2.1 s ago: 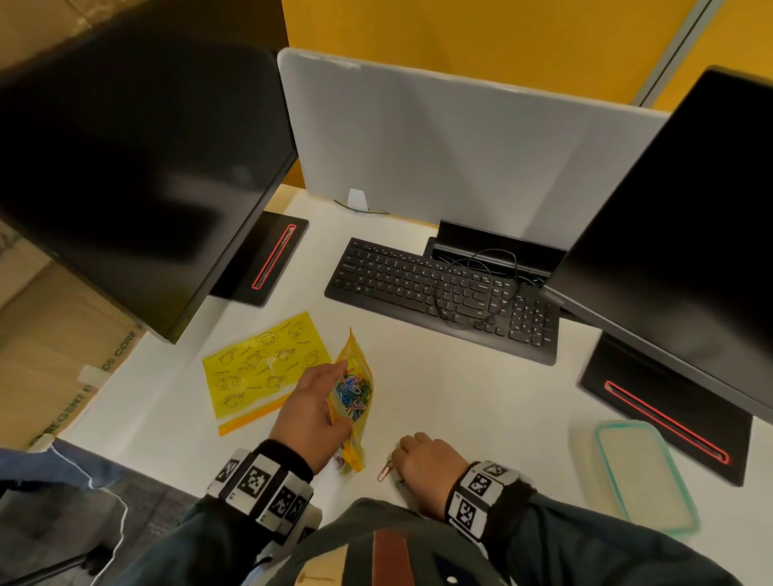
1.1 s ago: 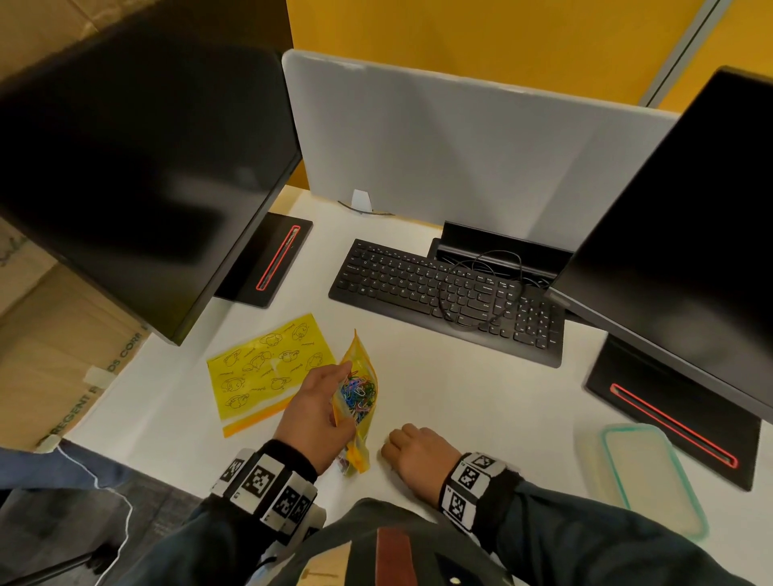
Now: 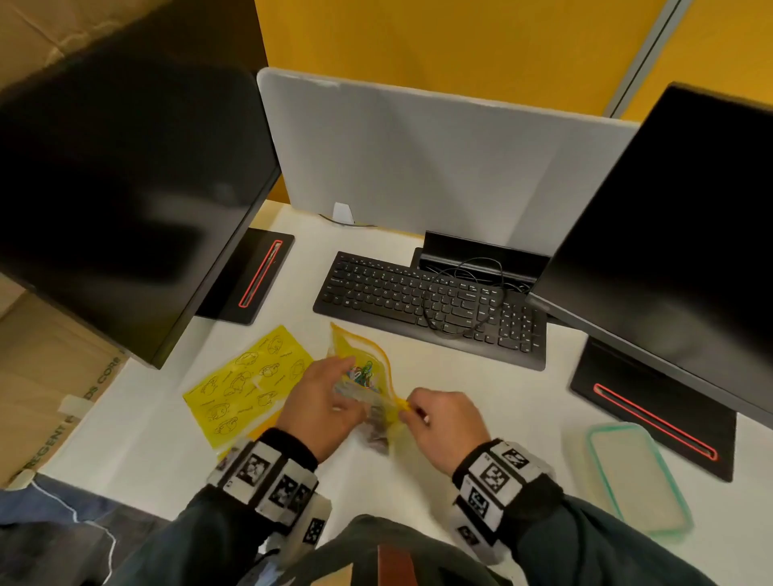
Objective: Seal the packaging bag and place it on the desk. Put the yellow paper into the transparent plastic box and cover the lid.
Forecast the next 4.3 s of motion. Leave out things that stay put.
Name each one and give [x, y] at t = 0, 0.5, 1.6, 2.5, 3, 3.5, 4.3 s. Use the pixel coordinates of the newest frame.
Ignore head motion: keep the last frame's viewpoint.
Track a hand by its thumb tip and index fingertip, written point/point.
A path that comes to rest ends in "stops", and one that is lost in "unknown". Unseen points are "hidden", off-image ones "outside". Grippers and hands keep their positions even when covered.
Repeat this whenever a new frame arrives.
yellow zip bag of colored paper clips: [366, 385] [386, 355] [441, 348] stops
flat yellow printed sheet pouch: [249, 390] [249, 390] [249, 390] [249, 390] [249, 390] [249, 390] [250, 370]
transparent plastic box: [627, 481] [627, 481] [539, 470] [424, 442] [404, 434] [387, 440] [403, 436]
clear lid with green rim: [639, 477] [639, 477] [549, 459] [423, 434] [404, 426] [386, 430] [483, 360]
left hand: [363, 405]/[356, 356] [444, 409]/[430, 413] [412, 428]/[421, 383] [401, 444]/[370, 439] [368, 394]/[342, 413] [381, 422]/[360, 427] [263, 394]/[268, 368]
right hand: [399, 407]/[407, 413] [444, 403]/[450, 413] [520, 439]/[539, 401] [454, 436]/[477, 450] [434, 435]/[478, 450] [395, 432]/[406, 419] [492, 362]/[512, 360]

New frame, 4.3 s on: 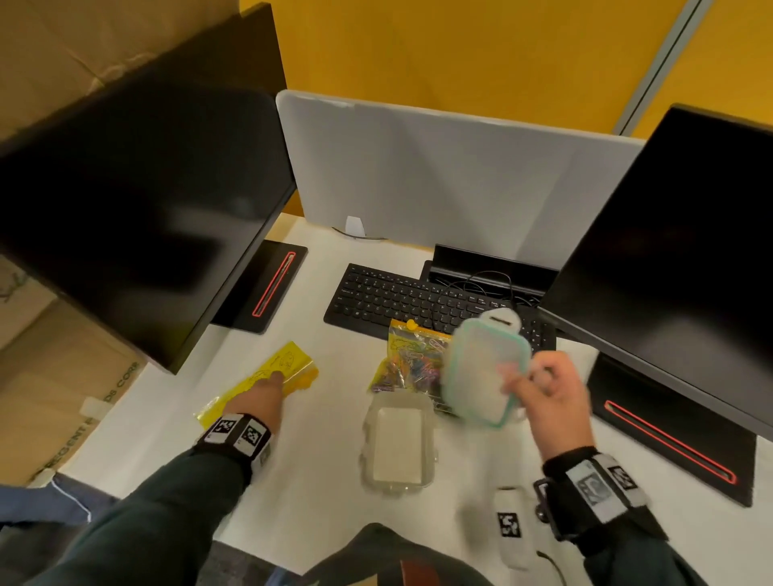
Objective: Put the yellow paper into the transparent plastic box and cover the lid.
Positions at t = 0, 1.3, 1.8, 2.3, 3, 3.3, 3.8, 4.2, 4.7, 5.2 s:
flat yellow printed sheet pouch: [261, 378] [388, 401] [410, 414] [389, 401] [408, 430] [392, 433] [394, 434] [391, 436] [408, 443] [408, 443]
transparent plastic box: [397, 442] [397, 442] [397, 442] [397, 442] [397, 442] [397, 442] [397, 442] [397, 442] [413, 441] [409, 438]
clear lid with green rim: [486, 372] [542, 429] [542, 429] [542, 429] [542, 429] [542, 429] [538, 425] [476, 410] [422, 434] [411, 430]
left hand: [273, 401]/[279, 376] [365, 380]/[359, 336] [398, 396]/[380, 416] [370, 380]/[380, 399] [398, 410]/[399, 383] [399, 446]/[403, 424] [401, 454]/[389, 424] [394, 450]/[388, 424] [379, 441]/[379, 439] [386, 420]/[380, 405]
right hand: [498, 375]/[518, 373] [411, 415]/[412, 362] [415, 382]/[422, 377] [376, 453]/[376, 415] [432, 420]/[431, 398] [409, 426]/[399, 418] [481, 462]/[502, 442] [500, 392]/[496, 404] [436, 402]/[432, 410] [422, 398]/[436, 401]

